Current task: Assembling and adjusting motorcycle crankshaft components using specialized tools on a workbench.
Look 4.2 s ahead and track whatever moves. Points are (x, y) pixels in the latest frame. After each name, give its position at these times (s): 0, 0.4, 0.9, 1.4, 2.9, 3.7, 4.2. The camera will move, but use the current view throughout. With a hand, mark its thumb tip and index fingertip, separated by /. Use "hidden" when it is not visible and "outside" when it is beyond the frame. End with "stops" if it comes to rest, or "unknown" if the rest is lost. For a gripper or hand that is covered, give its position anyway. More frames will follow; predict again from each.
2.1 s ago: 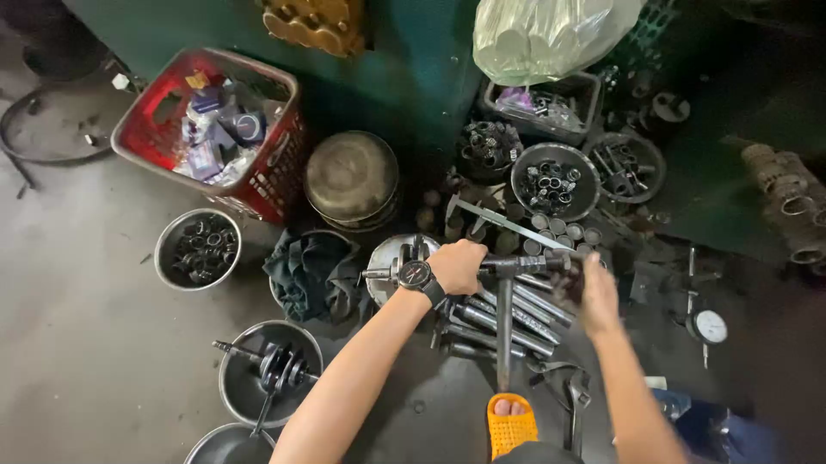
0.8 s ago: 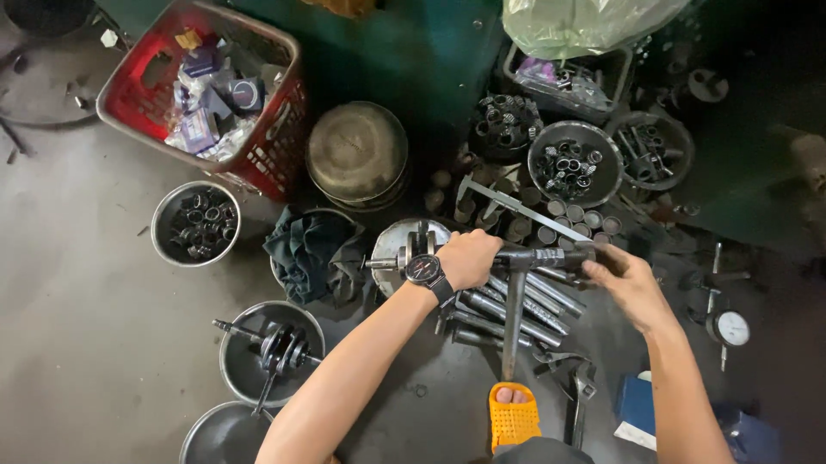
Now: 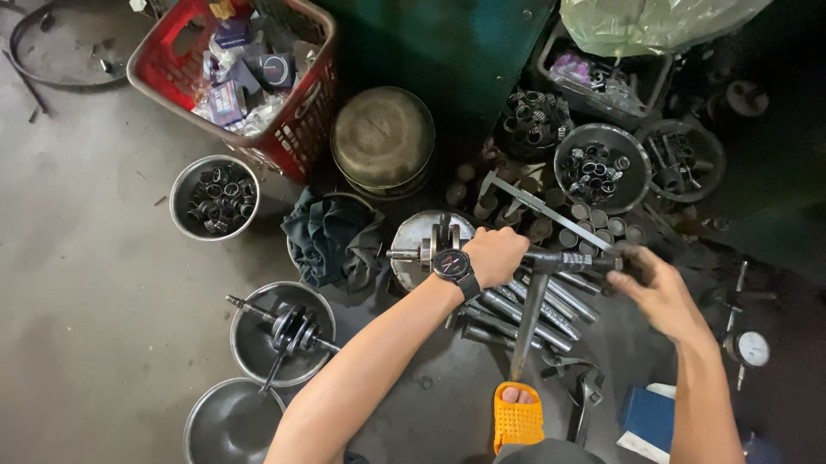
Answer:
steel crankshaft with connecting rod: (441, 241) (441, 241) (441, 241) (441, 241) (430, 248) (430, 240) (438, 258)
T-shaped steel puller tool: (541, 269) (538, 269) (522, 269) (540, 260) (543, 273) (532, 255) (539, 281)
left hand: (505, 267)/(512, 256) (505, 272)/(510, 256) (561, 297)/(551, 259) (567, 259)/(566, 253) (584, 243)/(582, 230) (589, 245)/(588, 233) (572, 271)/(572, 266)
right hand: (616, 270)/(612, 263) (617, 263)/(616, 265) (606, 252)/(614, 279) (608, 276)/(612, 251) (427, 224)/(428, 204) (423, 195)/(424, 182) (621, 325)/(632, 330)

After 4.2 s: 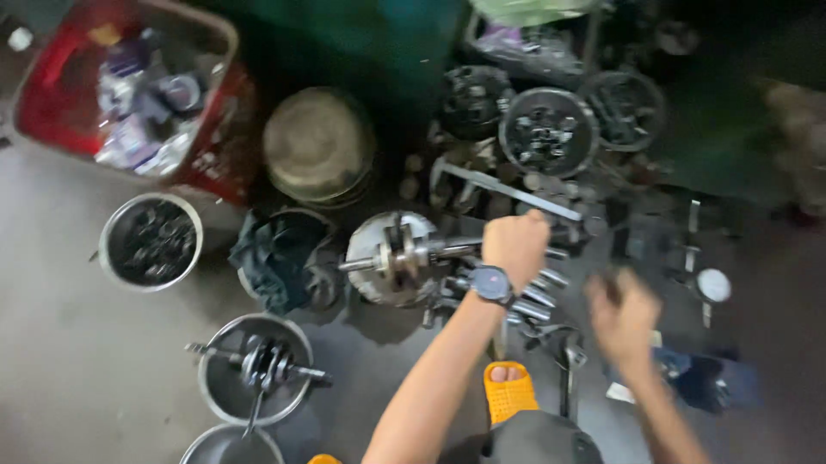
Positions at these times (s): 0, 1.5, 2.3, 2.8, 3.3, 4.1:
T-shaped steel puller tool: (501, 255) (500, 250) (507, 246) (495, 254) (497, 259) (499, 282)
large adjustable wrench: (572, 387) (559, 285) (567, 283) (583, 310) (576, 285) (565, 242)
left hand: (532, 240)/(531, 235) (521, 242)/(523, 244) (535, 233)/(533, 241) (523, 241)/(520, 236) (525, 256)/(523, 258) (536, 281)/(532, 280)
right hand: (584, 285)/(595, 288) (543, 289)/(546, 307) (539, 320)/(549, 315) (590, 400)/(611, 358) unknown

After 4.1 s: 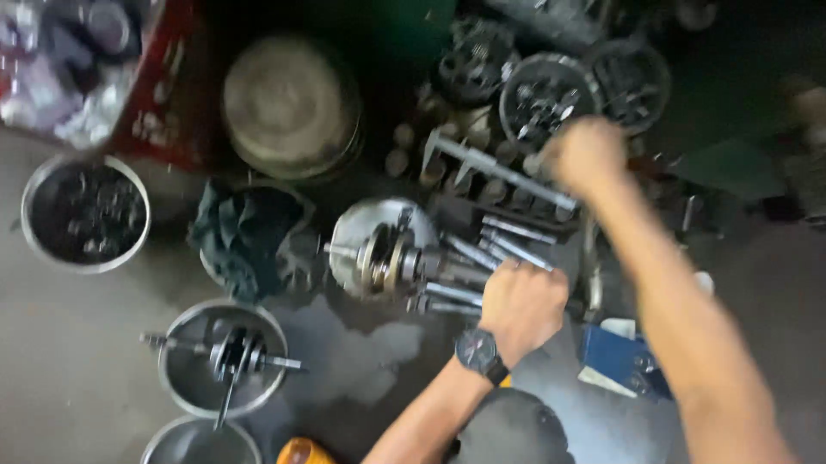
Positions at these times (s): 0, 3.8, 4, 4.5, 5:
T-shaped steel puller tool: (510, 290) (542, 244) (534, 252) (536, 243) (547, 243)
large adjustable wrench: (590, 245) (664, 303) (604, 318) (559, 364) (565, 388)
left hand: (554, 294)/(549, 292) (572, 238)/(570, 230) (559, 241)/(560, 231) (545, 244)/(554, 225) (559, 230)/(559, 222)
right hand: (554, 155)/(558, 155) (672, 413)/(692, 367) (591, 334)/(594, 334) (549, 377)/(560, 373) (599, 245)/(607, 222)

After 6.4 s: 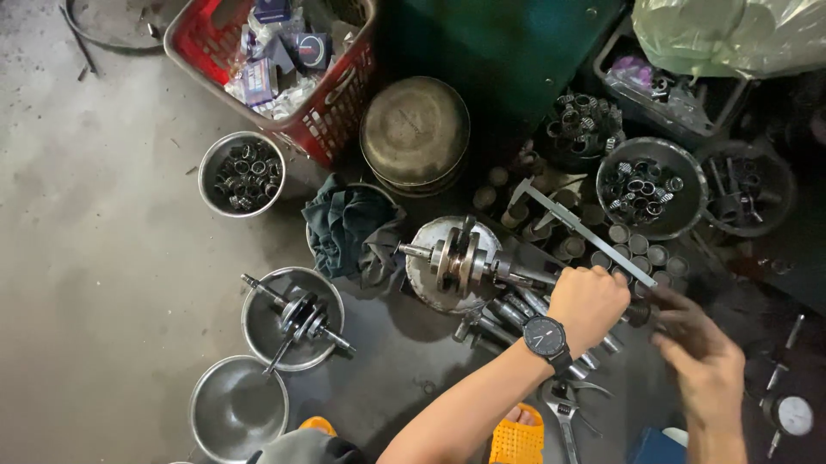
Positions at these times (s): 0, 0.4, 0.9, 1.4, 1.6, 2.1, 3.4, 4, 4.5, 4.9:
T-shaped steel puller tool: (581, 299) (542, 303) (578, 331) (558, 352) stops
small dark ring gear: hidden hidden hidden (503, 285) (503, 285) (502, 279) (552, 281) (398, 293) hidden hidden
left hand: (606, 299)/(604, 290) (650, 312)/(622, 265) (493, 252)/(492, 227) (465, 282)/(465, 248) (477, 294)/(452, 233) (480, 302)/(446, 231) (475, 305)/(444, 237) (308, 369)/(307, 327) (258, 460)/(256, 435) (266, 429)/(247, 396)
right hand: (651, 336)/(659, 307) (516, 338)/(521, 346) (562, 405)/(569, 417) (550, 417)/(575, 437) (562, 361)/(583, 367) (498, 297)/(502, 259) (548, 291)/(546, 280) (420, 317)/(391, 277) (394, 258)/(389, 231) (477, 222)/(497, 227)

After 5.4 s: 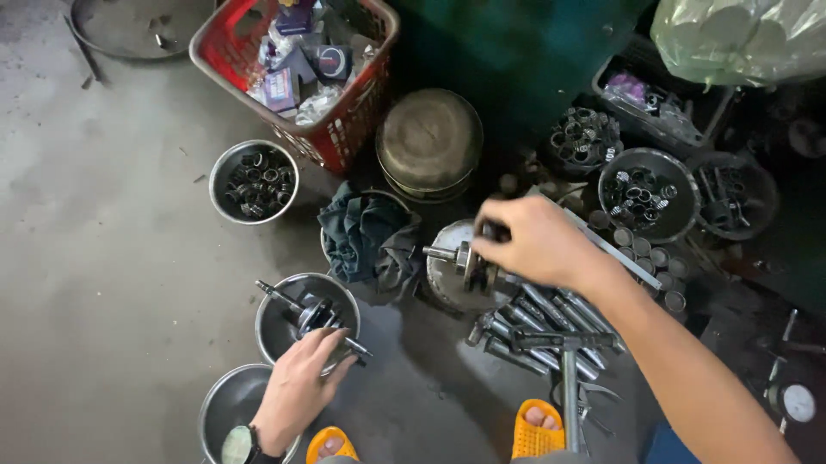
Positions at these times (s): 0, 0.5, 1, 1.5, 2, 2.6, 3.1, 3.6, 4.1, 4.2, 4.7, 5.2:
steel crankshaft with connecting rod: (475, 262) (485, 254) (425, 312) (436, 290) (472, 287) (509, 241) (505, 254) (504, 258) (503, 260) (502, 258) stops
left hand: (350, 363)/(340, 332) (486, 275)/(488, 240) (466, 307)/(459, 286) (468, 306)/(456, 286) (472, 304)/(460, 284) (540, 246)/(538, 227) (517, 292)/(505, 224) (503, 289)/(503, 233) (499, 285)/(504, 234) (501, 284)/(505, 233) (511, 287)/(503, 231) (510, 288)/(502, 232)
right hand: (473, 244)/(484, 226) (493, 251)/(504, 238) (371, 312)/(383, 243) (409, 274)/(406, 222) (508, 287)/(499, 246) (524, 251)/(533, 241) (526, 257)/(530, 241) (532, 253)/(539, 238) (529, 259)/(535, 242) (527, 259)/(534, 243) (512, 269)/(522, 250) (514, 269)/(523, 252)

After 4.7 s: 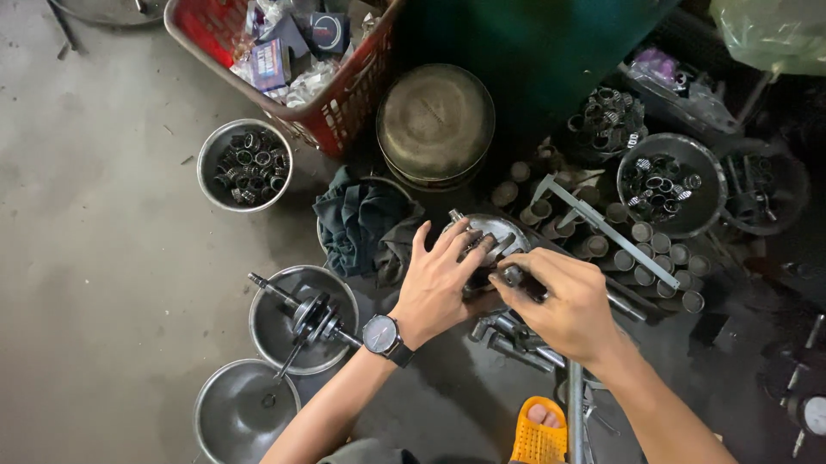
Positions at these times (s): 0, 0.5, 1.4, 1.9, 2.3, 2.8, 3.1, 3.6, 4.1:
steel crankshaft with connecting rod: (483, 264) (482, 265) (474, 263) (436, 336) (400, 371) (405, 381) (399, 386) (388, 385) (381, 385)
left hand: (498, 296)/(488, 238) (497, 297)/(488, 239) (443, 310)/(422, 264) (361, 315)/(439, 262) (371, 392)/(381, 320) (385, 405)/(373, 336) (381, 417)/(369, 344) (350, 391)/(367, 326) (355, 288)/(422, 303)
right hand: (496, 284)/(506, 264) (498, 284)/(507, 266) (497, 263)/(508, 250) (518, 325)/(525, 302) (532, 315)/(529, 296) (531, 318)/(524, 302) (534, 340)/(528, 318) (505, 358)/(497, 318) (369, 409)/(365, 373)

